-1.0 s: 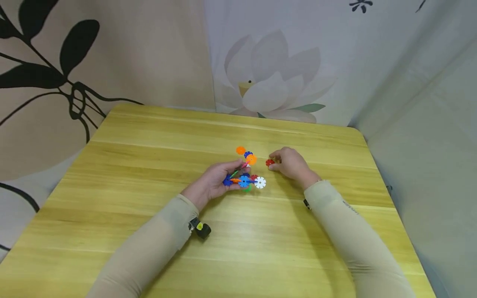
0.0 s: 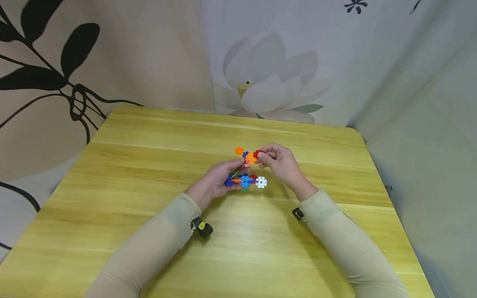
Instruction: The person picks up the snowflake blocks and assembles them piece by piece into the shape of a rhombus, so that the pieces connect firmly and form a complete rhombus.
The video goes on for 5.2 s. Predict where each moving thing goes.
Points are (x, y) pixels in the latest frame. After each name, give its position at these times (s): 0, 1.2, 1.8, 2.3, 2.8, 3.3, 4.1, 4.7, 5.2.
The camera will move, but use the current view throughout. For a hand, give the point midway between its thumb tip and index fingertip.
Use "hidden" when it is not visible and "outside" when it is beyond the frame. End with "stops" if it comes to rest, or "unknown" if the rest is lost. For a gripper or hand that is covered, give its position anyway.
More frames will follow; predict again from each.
multicolored snowflake block assembly: (243, 175) (242, 185) (242, 183) (242, 182) (242, 182) (241, 182) (239, 180) stops
dark red snowflake block: (258, 154) (255, 164) (255, 164) (254, 164) (254, 162) (252, 164) (249, 162) (241, 158) (240, 159)
left hand: (242, 161) (241, 168) (241, 166) (241, 164) (241, 164) (241, 164) (240, 163) (231, 160) (233, 160)
right hand: (254, 155) (252, 164) (252, 163) (252, 163) (252, 162) (251, 164) (246, 163) (249, 180) (255, 182)

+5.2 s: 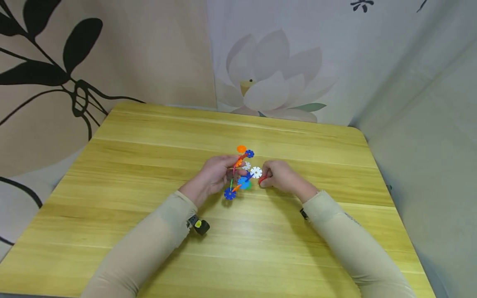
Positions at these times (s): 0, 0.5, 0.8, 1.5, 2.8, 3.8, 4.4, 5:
dark red snowflake block: (243, 157) (246, 160) (246, 161) (246, 167) (240, 162) (235, 162) (240, 164) (240, 164)
red snowflake block: (262, 179) (258, 152) (254, 155) (251, 162) (247, 158) (241, 157) (246, 160) (248, 160)
dark blue snowflake block: (250, 154) (250, 154) (250, 154) (250, 154) (250, 153) (262, 162) (259, 154) (260, 157)
right hand: (257, 181) (255, 151) (252, 153) (248, 160) (247, 156) (256, 164) (256, 154) (257, 156)

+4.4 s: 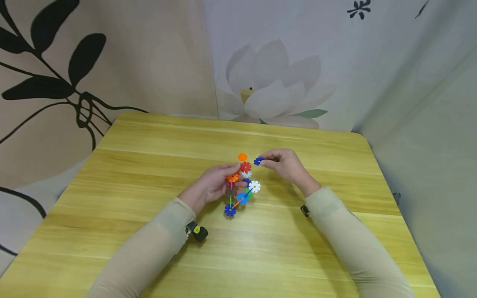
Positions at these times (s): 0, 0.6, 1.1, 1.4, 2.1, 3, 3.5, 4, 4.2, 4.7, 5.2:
multicolored snowflake block assembly: (239, 190) (241, 191) (240, 192) (238, 191) (236, 189) (235, 193) (236, 196) (232, 187) stops
red snowflake block: (245, 167) (248, 168) (248, 168) (246, 170) (245, 167) (246, 172) (246, 175) (238, 166) (232, 164) (237, 167) (238, 166)
dark blue snowflake block: (258, 161) (259, 165) (257, 164) (256, 165) (253, 164) (253, 168) (251, 172) (245, 161) stops
orange snowflake block: (242, 156) (242, 156) (242, 156) (242, 156) (242, 156) (242, 156) (242, 156) (242, 156) (242, 156) (242, 156) (251, 162)
left hand: (237, 166) (242, 168) (242, 169) (242, 171) (242, 169) (244, 174) (244, 179) (237, 170) (231, 167) stops
right hand: (255, 162) (256, 164) (254, 164) (253, 165) (250, 163) (250, 165) (248, 170) (256, 159) (252, 166) (239, 159) (249, 165)

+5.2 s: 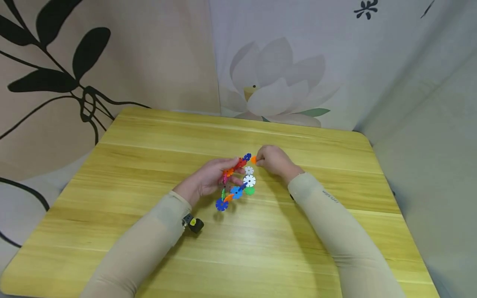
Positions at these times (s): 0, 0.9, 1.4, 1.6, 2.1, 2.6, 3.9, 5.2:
dark blue snowflake block: (247, 157) (248, 158) (248, 159) (249, 158) (251, 162) (248, 167) (241, 157) (240, 154)
orange snowflake block: (254, 160) (261, 162) (259, 155) (257, 156) (257, 160) (253, 165) (247, 154) (244, 149)
white snowflake block: (249, 171) (249, 171) (249, 171) (249, 171) (249, 171) (249, 171) (249, 171) (260, 175)
left hand: (237, 162) (239, 164) (239, 164) (240, 165) (243, 168) (241, 172) (235, 164) (235, 159)
right hand: (252, 163) (256, 164) (256, 153) (255, 153) (254, 157) (249, 162) (257, 158) (253, 175)

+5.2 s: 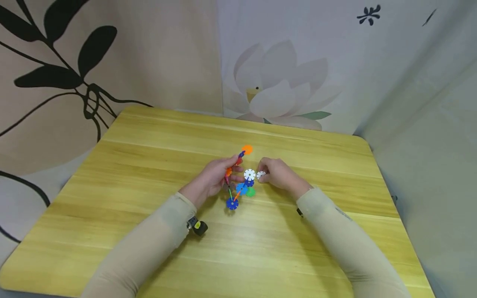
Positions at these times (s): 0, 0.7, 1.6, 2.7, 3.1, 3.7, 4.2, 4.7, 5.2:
multicolored snowflake block assembly: (238, 178) (242, 178) (246, 177) (250, 178) (252, 181) (246, 187) (243, 192) (233, 198) (231, 200)
dark red snowflake block: hidden hidden hidden hidden hidden (241, 175) (237, 181) (230, 186) (228, 188)
red snowflake block: (238, 161) (241, 161) (243, 159) (245, 160) (247, 164) (245, 169) (241, 178) (235, 182) (232, 184)
dark blue snowflake block: (241, 154) (243, 154) (244, 152) (248, 153) (251, 156) (248, 162) hidden hidden hidden
orange snowflake block: (247, 150) (248, 149) (248, 147) (251, 147) (253, 150) (251, 157) (247, 166) (246, 172) (244, 176)
white snowflake block: (261, 175) (262, 161) (260, 159) (256, 156) (256, 158) (255, 164) (256, 167) (251, 172) (246, 169)
left hand: (237, 159) (238, 160) (240, 158) (244, 160) (245, 164) (241, 168) (240, 171) stops
right hand: (254, 176) (258, 162) (256, 161) (253, 160) (253, 162) (253, 168) (253, 169) (248, 175) (244, 172)

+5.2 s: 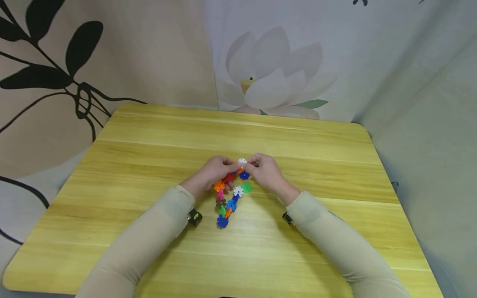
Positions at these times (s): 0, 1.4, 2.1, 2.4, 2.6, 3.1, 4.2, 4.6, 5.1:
red snowflake block: (230, 178) (221, 176) (224, 179) stops
orange snowflake block: (241, 170) (227, 162) stops
white snowflake block: (242, 162) (230, 168) (232, 170) (232, 170) (231, 169) (230, 174) stops
dark blue snowflake block: (244, 175) (244, 175) (244, 175) (244, 175) (244, 175) (244, 175) (233, 183) stops
left hand: (235, 167) (221, 163) (225, 163) (224, 165) (224, 167) (223, 166) (225, 172) stops
right hand: (241, 166) (227, 176) (229, 178) (230, 178) (229, 178) (242, 170) (233, 182) stops

